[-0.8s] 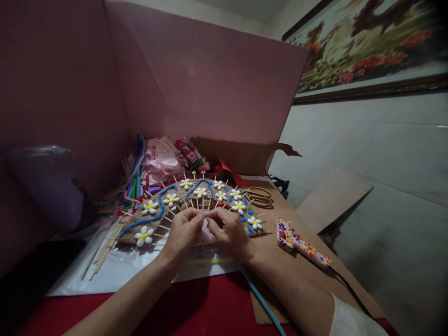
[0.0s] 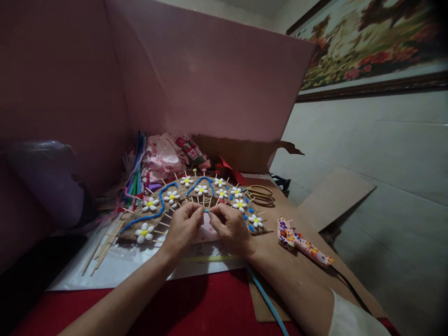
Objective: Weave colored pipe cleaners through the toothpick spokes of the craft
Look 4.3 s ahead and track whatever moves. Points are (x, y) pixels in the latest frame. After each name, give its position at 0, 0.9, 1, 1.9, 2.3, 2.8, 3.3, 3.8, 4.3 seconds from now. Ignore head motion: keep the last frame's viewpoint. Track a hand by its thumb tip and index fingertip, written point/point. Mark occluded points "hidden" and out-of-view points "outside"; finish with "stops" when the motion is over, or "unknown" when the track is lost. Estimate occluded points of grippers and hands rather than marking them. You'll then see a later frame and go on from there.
left hand: (208, 209)/(206, 217) (207, 210)/(206, 217) (207, 211)/(207, 217) (205, 214)/(206, 216) (203, 217)/(206, 221) (210, 210)/(206, 215) stops

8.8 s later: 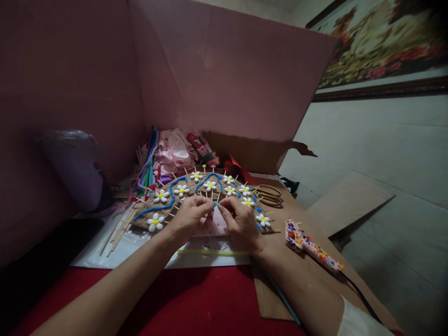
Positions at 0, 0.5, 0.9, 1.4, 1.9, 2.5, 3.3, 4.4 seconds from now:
left hand: (219, 204)/(213, 210) (217, 203)/(213, 208) (208, 212)/(211, 215) (220, 205)/(214, 209) (211, 209)/(212, 212) (221, 205)/(215, 210) (213, 210)/(216, 214) (215, 213)/(218, 217)
right hand: (222, 207)/(219, 210) (220, 211)/(216, 215) (219, 213)/(218, 216) (215, 209)/(219, 217) (218, 216)/(217, 223) (218, 206)/(220, 215) (218, 212)/(216, 218) (219, 214)/(220, 220)

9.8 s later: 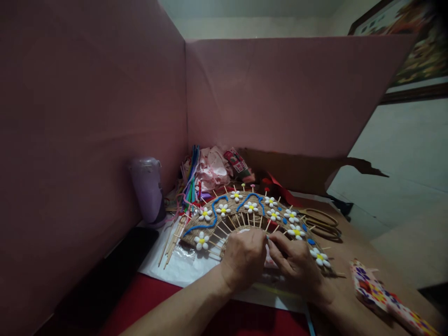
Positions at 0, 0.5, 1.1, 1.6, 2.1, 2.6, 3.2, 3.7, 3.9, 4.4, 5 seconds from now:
left hand: (264, 241)/(264, 247) (264, 239)/(267, 244) (270, 233)/(271, 234) (266, 229)/(266, 235) (264, 226)/(262, 233) (254, 217)/(252, 224) (262, 224)/(260, 232) (268, 228)/(265, 234) (271, 229)/(267, 233) (268, 231)/(266, 239) (268, 233)/(269, 241)
right hand: (268, 242)/(266, 248) (270, 240)/(264, 241) (273, 235)/(270, 244) (270, 234)/(268, 242) (268, 232)/(267, 243) (271, 237)/(269, 253) (267, 235)/(271, 244) (274, 234)/(272, 241) (271, 240)/(266, 244) (271, 241)/(265, 242) (275, 242)/(269, 243)

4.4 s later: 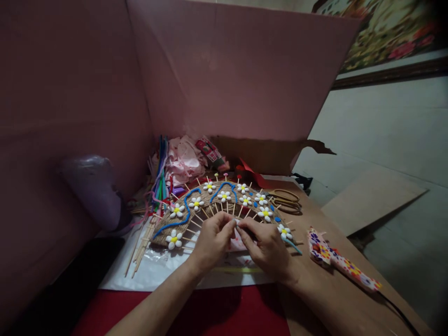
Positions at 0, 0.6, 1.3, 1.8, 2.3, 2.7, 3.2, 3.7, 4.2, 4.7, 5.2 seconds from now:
left hand: (237, 221)/(236, 229) (237, 223)/(238, 230) (239, 224)/(236, 227) (240, 224)/(235, 227) (240, 223)/(235, 229) (238, 219)/(233, 224) (241, 229)/(237, 234) (246, 224)/(240, 229) (242, 222)/(242, 222) (245, 224)/(243, 226) (244, 231)/(243, 238)
right hand: (240, 230)/(235, 231) (244, 230)/(239, 231) (245, 232)/(238, 233) (246, 231)/(242, 236) (245, 230)/(241, 234) (245, 229)/(241, 230) (244, 232)/(241, 235) (244, 226)/(245, 234) (245, 227)/(240, 232) (244, 228)/(241, 231) (245, 231)/(242, 235)

